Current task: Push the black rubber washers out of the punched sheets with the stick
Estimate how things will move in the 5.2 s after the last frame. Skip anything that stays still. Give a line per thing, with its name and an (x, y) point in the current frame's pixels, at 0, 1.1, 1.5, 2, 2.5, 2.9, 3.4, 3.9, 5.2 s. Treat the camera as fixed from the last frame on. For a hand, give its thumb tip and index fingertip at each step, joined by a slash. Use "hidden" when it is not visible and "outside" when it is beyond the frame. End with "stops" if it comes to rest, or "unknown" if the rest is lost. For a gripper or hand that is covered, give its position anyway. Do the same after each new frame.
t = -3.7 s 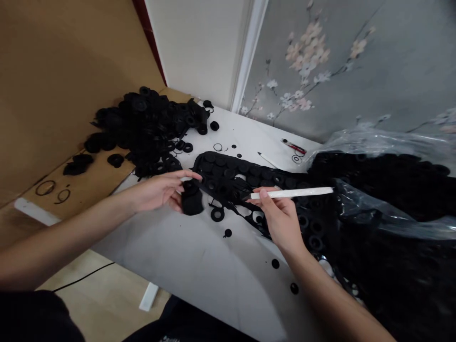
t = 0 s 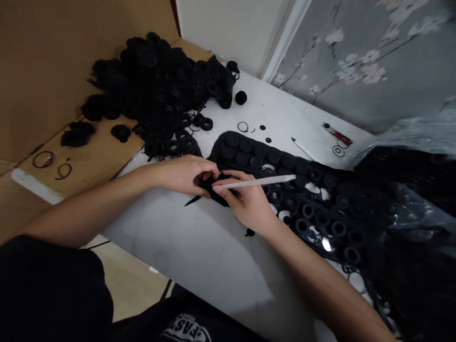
white stick: (256, 181) (258, 176) (257, 174) (255, 176) (254, 171) (254, 172) (252, 174) (249, 195) (279, 185)
left hand: (212, 196)/(214, 182) (211, 196)/(216, 181) (211, 195)/(216, 181) (211, 195)/(215, 181) (211, 196)/(216, 181) (210, 197)/(216, 181) (213, 196)/(216, 181) (213, 193)/(214, 181) (214, 184)/(209, 189)
right hand: (217, 188)/(212, 188) (219, 184)/(212, 188) (217, 184)/(211, 190) (217, 184)/(212, 190) (215, 183)/(213, 192) (216, 181)/(211, 186) (215, 183)/(212, 193) (215, 190)/(206, 191) (236, 191)/(230, 191)

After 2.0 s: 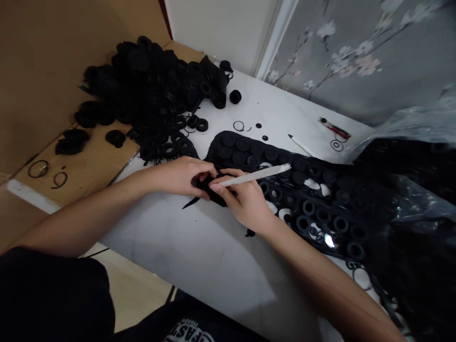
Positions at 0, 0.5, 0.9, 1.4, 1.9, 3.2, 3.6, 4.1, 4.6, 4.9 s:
white stick: (252, 176) (251, 171) (251, 171) (249, 173) (246, 195) (277, 183) (277, 194) (275, 191) (275, 187) (278, 181)
small black rubber disc: hidden hidden hidden hidden hidden hidden hidden hidden (183, 269) (183, 229)
left hand: (209, 197)/(213, 183) (209, 198)/(214, 182) (208, 199)/(213, 182) (210, 198)/(213, 182) (210, 195)/(212, 183) (211, 185)/(207, 190) (208, 176)/(206, 179) (192, 192)/(186, 199) (185, 241)/(178, 250) (213, 175)/(208, 177)
right hand: (214, 186)/(209, 192) (211, 185)/(210, 194) (212, 183)/(208, 188) (211, 185)/(209, 195) (211, 192)/(203, 193) (233, 192)/(228, 192) (230, 196)/(224, 196) (231, 195)/(225, 195) (231, 193)/(225, 195) (234, 190)/(229, 199)

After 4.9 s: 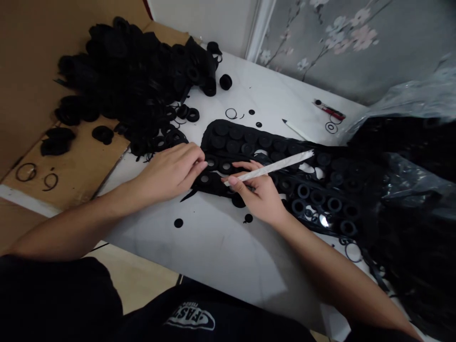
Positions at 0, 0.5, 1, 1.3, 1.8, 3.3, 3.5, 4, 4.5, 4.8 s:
white stick: (271, 167) (271, 174) (271, 170) (271, 170) (257, 234) outside (453, 223) (441, 222) (436, 219) (432, 219)
punched black rubber sheet: (282, 174) (282, 175) (282, 175) (282, 175) (282, 175) (311, 168) (319, 167) (294, 162) (305, 162) (313, 162)
left hand: (206, 166)/(202, 169) (216, 190)/(218, 178) (217, 191)/(220, 179) (218, 191)/(219, 178) (223, 192)/(221, 179) (226, 174)/(219, 181) (232, 180)/(228, 189) (320, 182)/(317, 179) (319, 177)/(311, 186) (328, 175)/(312, 171)
right hand: (228, 180)/(225, 189) (228, 184)/(222, 186) (228, 181)/(224, 187) (228, 182)/(224, 187) (223, 195)/(216, 196) (421, 213)/(376, 205) (414, 213)/(373, 206) (401, 214)/(366, 209) (398, 214)/(368, 211) (395, 212)/(366, 209)

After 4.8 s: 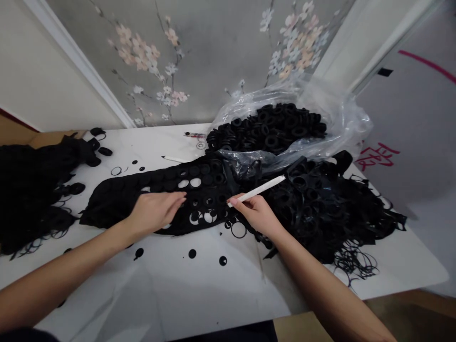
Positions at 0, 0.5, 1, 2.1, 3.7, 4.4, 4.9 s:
white stick: (257, 191) (268, 185) (267, 186) (263, 193) hidden (266, 192) (266, 197)
punched black rubber sheet: (158, 196) (156, 196) (155, 196) (155, 198) (151, 197) stops
left hand: (181, 196)/(182, 195) (227, 205)/(224, 192) (224, 202)/(222, 194) (222, 199)/(223, 193) (215, 196)/(219, 194) (216, 195)/(221, 195) (217, 196)/(222, 196)
right hand: (231, 199)/(228, 204) (243, 185)/(237, 189) (239, 187)/(233, 192) (233, 194)/(228, 198) unknown

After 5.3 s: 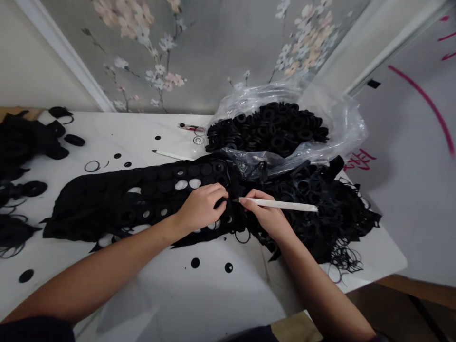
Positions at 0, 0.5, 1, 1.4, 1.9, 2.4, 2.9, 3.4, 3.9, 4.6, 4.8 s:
white stick: (278, 204) (278, 207) (269, 230) (251, 234) (260, 215) (285, 204) (291, 204) (289, 213) (289, 229) (269, 238) (268, 243)
punched black rubber sheet: (144, 201) (145, 201) (146, 202) (145, 201) (146, 203) (147, 205) (150, 205) stops
black rubber washer: hidden hidden hidden hidden (214, 203) (221, 250) stops
left hand: (223, 199)/(228, 199) (225, 199)/(229, 200) (224, 201)/(228, 201) (222, 201)/(226, 201) (221, 200)/(224, 201) (220, 244)/(221, 248) (229, 211)/(229, 204) (228, 211)/(227, 209) (229, 209)/(231, 204) (234, 212)/(235, 210) (234, 214)/(237, 212)
right hand: (241, 199)/(246, 208) (240, 201)/(249, 210) (238, 206)/(243, 215) (237, 204)/(238, 213) (241, 199)/(245, 204) (247, 197)/(255, 204) (251, 200)/(256, 206) (247, 210)/(254, 215) (246, 213)/(254, 219) stops

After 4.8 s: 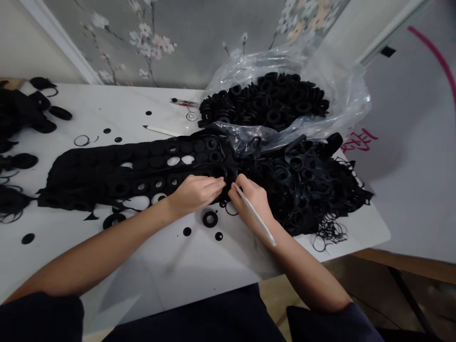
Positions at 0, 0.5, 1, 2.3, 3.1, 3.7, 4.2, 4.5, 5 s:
white stick: (254, 214) (284, 179) (280, 202) (242, 219) (283, 186) (275, 178) (267, 175) (269, 178) (259, 210)
left hand: (222, 187)/(225, 186) (219, 182)/(225, 180) (219, 182)/(227, 169) (217, 184)/(219, 187) (218, 182)/(224, 179) (219, 183)/(228, 178) (219, 183)/(226, 182) (220, 183)/(228, 182) (220, 185)/(230, 183)
right hand: (235, 187)/(239, 193) (243, 176)/(248, 183) (236, 186)/(240, 191) (229, 188)/(229, 198) (240, 179)/(235, 177) (235, 180)/(237, 182) (231, 184)/(235, 188) (232, 185)/(235, 189) (233, 191)/(231, 197)

